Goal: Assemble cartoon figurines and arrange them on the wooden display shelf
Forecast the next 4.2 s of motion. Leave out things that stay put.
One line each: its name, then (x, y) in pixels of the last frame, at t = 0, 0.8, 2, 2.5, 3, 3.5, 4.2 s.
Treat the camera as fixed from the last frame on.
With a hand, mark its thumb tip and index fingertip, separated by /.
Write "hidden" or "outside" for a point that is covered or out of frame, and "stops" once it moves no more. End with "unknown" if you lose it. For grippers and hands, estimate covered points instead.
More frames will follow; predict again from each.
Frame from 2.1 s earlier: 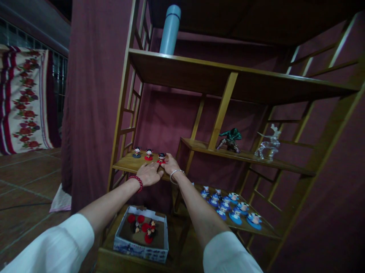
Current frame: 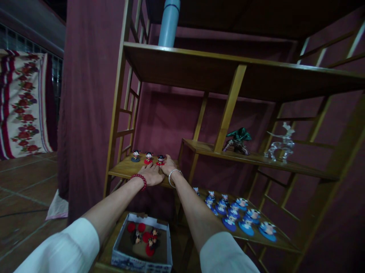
left hand: (165, 174)/(160, 166) (166, 173)/(160, 167) (163, 173)/(158, 173) (157, 176)/(158, 175) (156, 186)/(162, 183) (152, 198)/(161, 193) (147, 233)/(155, 228)
right hand: (159, 166)/(163, 155) (160, 167)/(163, 158) (163, 168)/(165, 159) (163, 171)/(164, 162) (163, 175)/(160, 172) (163, 185)/(157, 181) (157, 222)/(151, 218)

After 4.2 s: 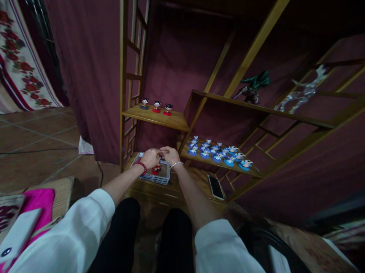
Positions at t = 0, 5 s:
left hand: (157, 156)/(163, 155) (148, 162)/(151, 161)

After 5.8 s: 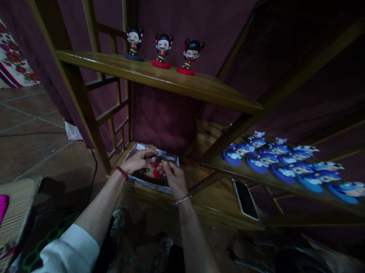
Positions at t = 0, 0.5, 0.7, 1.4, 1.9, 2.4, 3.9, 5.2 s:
small black-haired cartoon figurine: (155, 161) (156, 163) (157, 162) (154, 163) (149, 164) (148, 164) hidden (147, 163)
left hand: (154, 162)/(159, 155) (159, 162)/(161, 155) (159, 162)/(160, 156) (154, 165)/(159, 156) (150, 165)/(154, 158) (150, 164)/(154, 158) (151, 167)/(157, 166) unknown
right hand: (165, 162)/(159, 165) (161, 164)/(159, 162) (159, 164)/(159, 161) (161, 164)/(157, 162) (160, 174)/(155, 172) unknown

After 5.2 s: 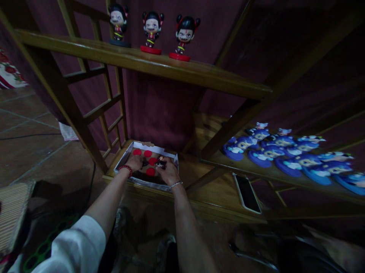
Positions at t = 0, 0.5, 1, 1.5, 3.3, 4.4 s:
black-haired cartoon figurine with hair buns: (161, 162) (161, 162) (162, 161) (162, 162) (165, 164) (165, 168)
round red figurine base: (151, 172) (151, 172) (151, 172) (151, 172) hidden (155, 180)

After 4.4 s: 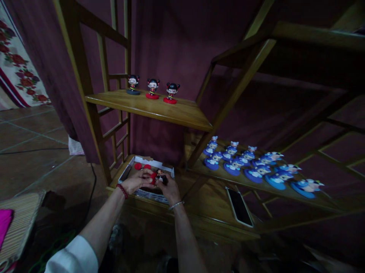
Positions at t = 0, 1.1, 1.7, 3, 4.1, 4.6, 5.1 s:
black-haired cartoon figurine with hair buns: (161, 177) (161, 184) (159, 186) (157, 192) (161, 198) (159, 202) (156, 203)
round red figurine base: (153, 178) (149, 185) (143, 189) (138, 197) (144, 202) (142, 206) (143, 208)
left hand: (153, 181)/(153, 175) (146, 192)/(152, 176) (138, 199)/(149, 176) (132, 211)/(146, 180) (138, 214)/(150, 189) (137, 214)/(149, 197) (136, 213)/(146, 199)
right hand: (158, 181)/(158, 176) (156, 188)/(157, 180) (153, 189)/(154, 180) (148, 198)/(150, 185) (155, 205)/(152, 192) (153, 208)/(148, 197) (152, 208)/(146, 200)

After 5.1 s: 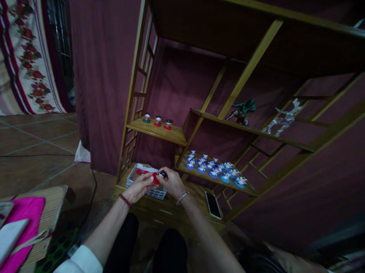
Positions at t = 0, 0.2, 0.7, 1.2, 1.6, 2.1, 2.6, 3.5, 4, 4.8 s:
round red figurine base: (156, 178) (155, 179) (156, 182) (157, 183) (158, 183) (159, 183) (159, 185) (159, 183) (159, 183) (158, 188)
left hand: (154, 179)/(157, 176) (153, 179)/(157, 176) (154, 181)/(158, 179) (155, 184)/(159, 179) (157, 185)/(160, 178) (159, 187)/(160, 177) (158, 186)/(161, 181) (158, 186)/(160, 177) (156, 183)/(159, 177) (158, 183)/(157, 181)
right hand: (160, 177)/(157, 174) (161, 178)/(158, 174) (161, 180)/(159, 176) (161, 181)/(160, 179) (162, 181)/(161, 179) (163, 182)/(164, 181) (163, 183)/(162, 182) (163, 182)/(160, 175) (161, 181)/(159, 172) (160, 184)/(157, 174)

